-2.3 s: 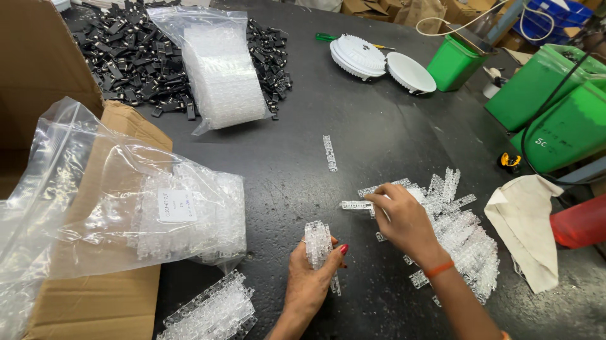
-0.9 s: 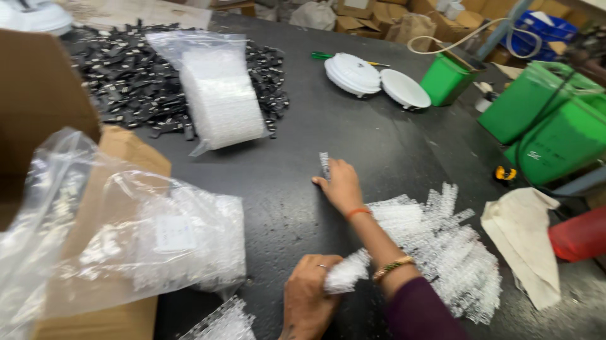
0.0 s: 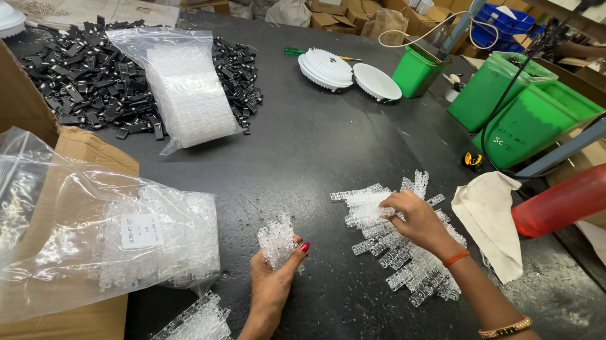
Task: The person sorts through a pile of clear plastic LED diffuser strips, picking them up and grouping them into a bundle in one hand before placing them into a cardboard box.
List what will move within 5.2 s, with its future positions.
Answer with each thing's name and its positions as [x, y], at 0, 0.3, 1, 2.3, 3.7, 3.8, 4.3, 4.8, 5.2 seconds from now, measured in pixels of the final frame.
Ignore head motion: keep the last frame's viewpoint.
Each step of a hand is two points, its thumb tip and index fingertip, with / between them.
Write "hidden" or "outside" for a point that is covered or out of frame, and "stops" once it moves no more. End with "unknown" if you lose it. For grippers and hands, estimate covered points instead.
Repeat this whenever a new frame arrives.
bundle of clear plastic strips: [277, 243] [278, 247] [282, 247] [309, 263] [288, 254] [284, 251] [292, 253] [314, 260] [302, 255]
left hand: [304, 247]/[301, 242] [306, 251]/[300, 243] [308, 252]/[303, 244] [333, 275]/[324, 268] [321, 259]/[315, 244] [315, 253]/[289, 246] [321, 257]/[310, 242] [337, 271]/[326, 257] [330, 264]/[321, 265]
right hand: [383, 215]/[382, 207] [376, 216]/[371, 215] [305, 287]/[306, 249] [384, 245]/[380, 235] [329, 264]/[328, 244] [326, 271]/[320, 250] [325, 287]/[325, 271] [427, 270]/[413, 257] [415, 271]/[411, 258]

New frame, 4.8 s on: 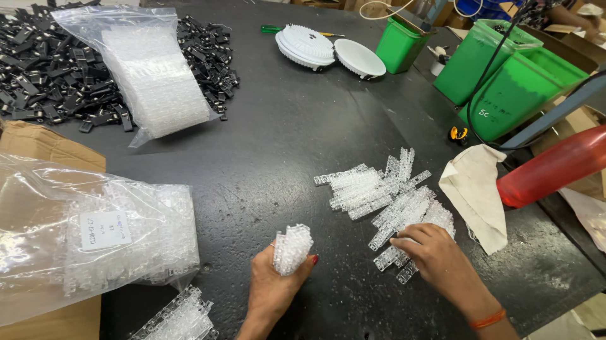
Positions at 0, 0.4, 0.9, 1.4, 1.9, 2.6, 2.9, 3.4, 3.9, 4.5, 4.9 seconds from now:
bundle of clear plastic strips: [292, 248] [279, 245] [277, 252] [280, 252] [305, 255] [275, 245] [282, 247] [321, 277] [319, 245] [233, 218] [238, 223]
left hand: [315, 258]/[303, 245] [308, 252]/[299, 253] [308, 259]/[307, 246] [313, 262]/[309, 249] [322, 270]/[315, 248] [303, 250]/[296, 243] [310, 256]/[301, 244] [338, 288]/[324, 261] [291, 259]/[296, 243] [244, 246]/[228, 206] [256, 250]/[219, 206]
right hand: [407, 249]/[392, 237] [394, 251]/[391, 238] [327, 261]/[328, 245] [328, 259]/[320, 251] [390, 232]/[374, 214] [363, 223]/[359, 208] [315, 260]/[315, 237] [343, 290]/[359, 243] [322, 258]/[350, 218] [243, 212]/[238, 197] [285, 202]/[277, 188]

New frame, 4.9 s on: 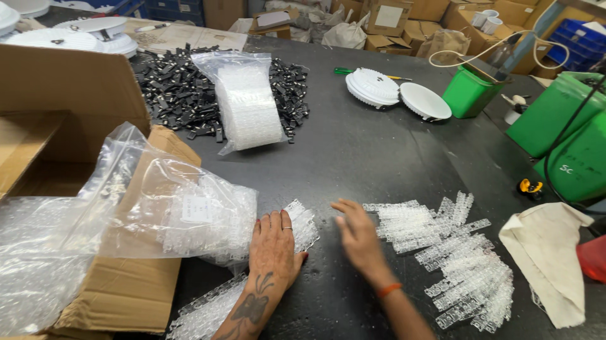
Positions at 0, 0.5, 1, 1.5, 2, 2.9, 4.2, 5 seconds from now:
bundle of clear plastic strips: hidden hidden hidden [382, 260] [361, 252] [344, 253] [355, 251] [342, 254]
left hand: [307, 255]/[283, 209] [391, 282]/[389, 266] [382, 271]/[381, 270] [382, 262]/[391, 253] [372, 254]/[382, 251] [371, 255]/[375, 249] [370, 252]/[371, 257] [375, 259]/[368, 248]
right hand: [339, 217]/[334, 204] [409, 238]/[406, 225] [424, 249]/[426, 241] [388, 273]/[386, 260] [388, 276]/[384, 264] [413, 250]/[409, 239] [423, 248]/[423, 241] [380, 270]/[381, 265]

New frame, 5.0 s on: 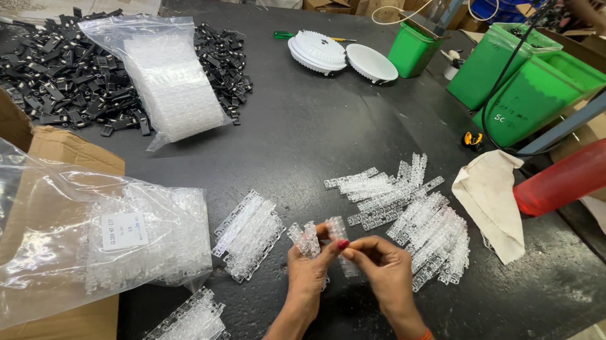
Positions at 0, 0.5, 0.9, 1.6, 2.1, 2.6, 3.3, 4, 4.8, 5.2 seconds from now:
bundle of clear plastic strips: [307, 244] [350, 253] [337, 244] [315, 239] [305, 238] [317, 243] [326, 239] [309, 235] [318, 234] [309, 235]
left hand: [341, 244]/[332, 232] [361, 260]/[353, 256] [352, 248]/[349, 254] [331, 230]/[331, 248] [329, 230]/[329, 241] [343, 245]/[340, 232] [345, 245]/[343, 246] [332, 235]/[330, 239] [339, 243]/[333, 232] [333, 238]/[329, 229]
right hand: [347, 253]/[348, 247] [427, 231]/[413, 216] [412, 222]/[409, 215] [409, 230]/[398, 222] [398, 216]/[385, 204] [343, 256]/[348, 238] [381, 225]/[381, 220] [378, 226]/[376, 219] [366, 238]/[366, 223] [340, 259]/[338, 248]

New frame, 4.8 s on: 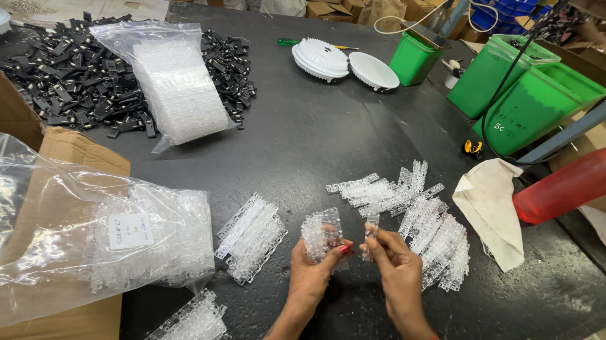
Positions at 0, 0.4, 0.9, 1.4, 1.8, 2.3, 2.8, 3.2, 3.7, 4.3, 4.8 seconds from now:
bundle of clear plastic strips: [322, 237] [314, 238] [346, 264] [334, 255] [329, 254] [333, 258] [334, 260] [329, 260] [326, 256] [338, 254] [325, 249]
left hand: [343, 246]/[337, 235] [338, 241]/[334, 233] [364, 272]/[360, 250] [361, 263]/[351, 262] [358, 261]/[348, 258] [365, 264]/[357, 254] [362, 266]/[349, 255] [358, 265]/[344, 252] [357, 257]/[347, 245] [361, 260]/[354, 248] [348, 249]/[345, 243]
right hand: [370, 242]/[370, 227] [344, 263]/[342, 251] [347, 270]/[350, 237] [437, 277]/[425, 259] [429, 280]/[425, 265] [428, 269]/[416, 261] [401, 274]/[394, 263] [388, 285]/[380, 277] [363, 289]/[368, 276] [467, 263]/[464, 246] [407, 224]/[390, 216]

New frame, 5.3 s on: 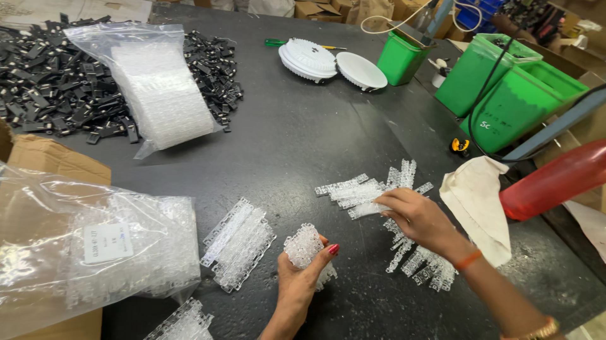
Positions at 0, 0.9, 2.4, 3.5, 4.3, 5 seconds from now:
bundle of clear plastic strips: [306, 249] [333, 258] [293, 242] [329, 260] [306, 241] [305, 238]
left hand: [333, 249]/[328, 244] [347, 268]/[339, 257] [319, 239]/[303, 233] [345, 270]/[336, 254] [327, 253]/[322, 244] [328, 249]/[322, 240]
right hand: [383, 215]/[377, 203] [368, 197]/[361, 184] [334, 253]/[330, 238] [336, 259]/[331, 226] [339, 181]/[331, 176] [358, 183]/[345, 174]

